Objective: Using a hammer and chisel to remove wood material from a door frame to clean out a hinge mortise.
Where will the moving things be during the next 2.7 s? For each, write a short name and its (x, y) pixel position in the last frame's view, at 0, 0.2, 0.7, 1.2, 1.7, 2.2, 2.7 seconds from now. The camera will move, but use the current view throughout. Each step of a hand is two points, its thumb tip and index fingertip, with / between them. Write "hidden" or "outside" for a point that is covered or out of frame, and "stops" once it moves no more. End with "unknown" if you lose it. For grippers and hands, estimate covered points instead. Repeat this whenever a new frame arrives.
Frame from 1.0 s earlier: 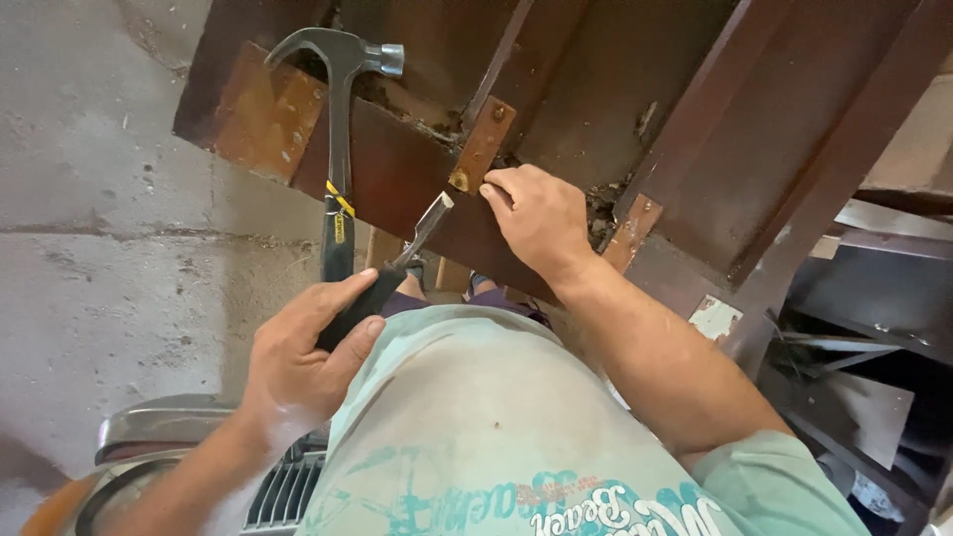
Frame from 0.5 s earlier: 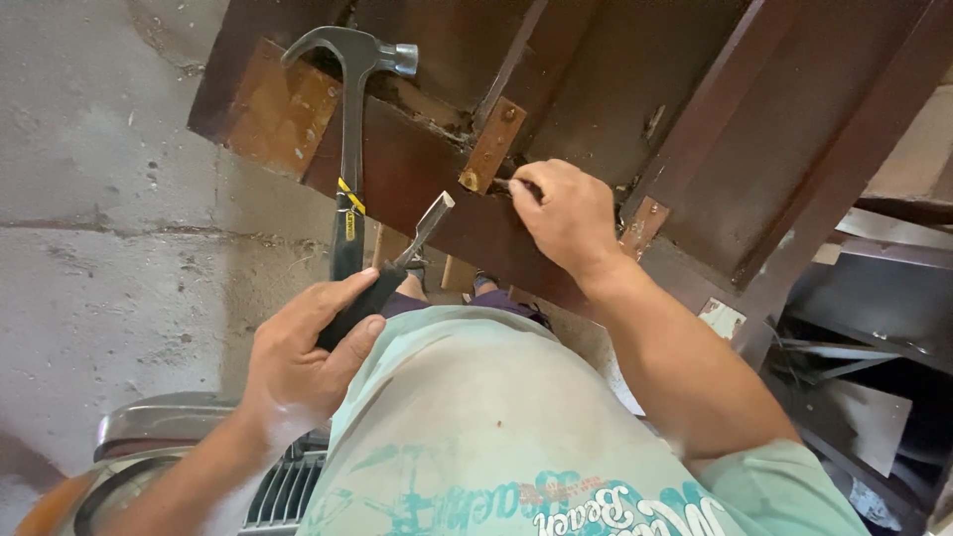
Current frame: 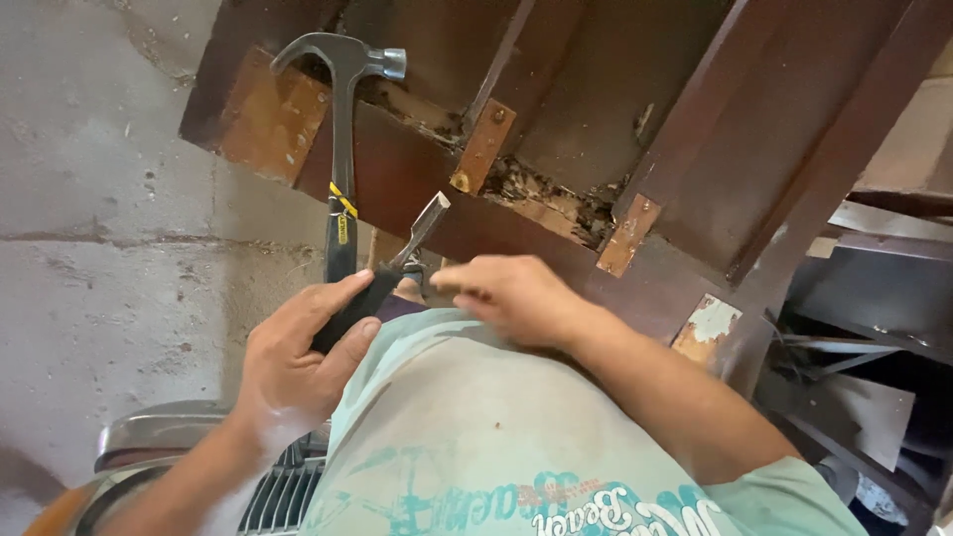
chisel with black handle: (387, 275) (389, 278) (414, 278) (459, 283) (426, 297) (392, 297) (369, 289)
left hand: (373, 323)/(364, 273) (372, 329)/(365, 283) (398, 327)/(391, 272) (444, 328)/(441, 276) (410, 340)/(409, 291) (373, 342)/(373, 290) (344, 337)/(348, 284)
right hand: (458, 297)/(435, 280) (476, 287)/(454, 281) (572, 267)/(572, 243) (615, 199)/(638, 170) (607, 200)/(612, 199) (612, 203)/(601, 194) (606, 198)/(596, 190)

